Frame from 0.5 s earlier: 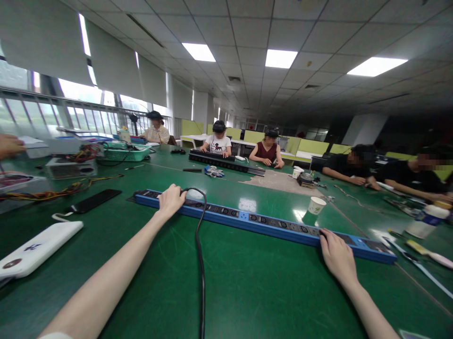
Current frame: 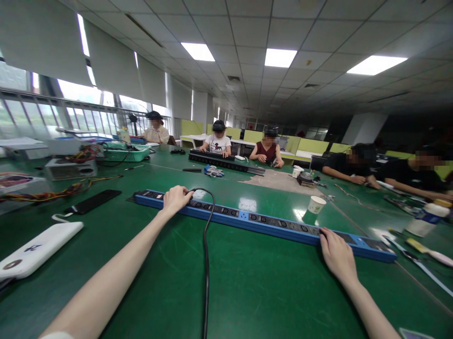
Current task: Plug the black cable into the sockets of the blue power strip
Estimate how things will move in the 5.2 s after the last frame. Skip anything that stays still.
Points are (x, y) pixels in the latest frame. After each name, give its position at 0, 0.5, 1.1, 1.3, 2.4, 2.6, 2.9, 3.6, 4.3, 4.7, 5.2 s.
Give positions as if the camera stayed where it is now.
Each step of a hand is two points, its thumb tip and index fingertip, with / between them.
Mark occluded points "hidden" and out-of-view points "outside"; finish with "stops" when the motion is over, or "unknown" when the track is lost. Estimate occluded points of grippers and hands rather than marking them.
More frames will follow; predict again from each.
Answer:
black power cable with plug: (205, 242) (205, 242) (205, 242) (204, 240) (230, 245) (230, 245) (230, 249) (233, 262) (240, 267) (245, 271) (256, 280)
left hand: (195, 192)/(189, 194) (194, 194)/(189, 196) (194, 195)/(189, 197) (196, 188)/(190, 190) (212, 199)/(217, 195) (213, 189)/(213, 194) (217, 198)/(216, 195) (210, 206)/(217, 203) (217, 204)/(219, 207) (216, 207)/(218, 210) (219, 204)/(220, 207)

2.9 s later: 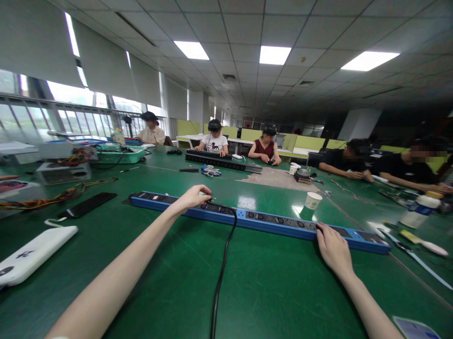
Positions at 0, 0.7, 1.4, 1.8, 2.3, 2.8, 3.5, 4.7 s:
black power cable with plug: (226, 247) (231, 260) (237, 264) (242, 268) (253, 276) (254, 273) (250, 267) (249, 272)
left hand: (212, 197)/(212, 194) (206, 205)/(213, 202) (213, 203)/(215, 206) (212, 206)/(214, 209) (215, 203)/(216, 206) (216, 208)/(211, 205) (245, 208)/(244, 206) (250, 203)/(246, 199)

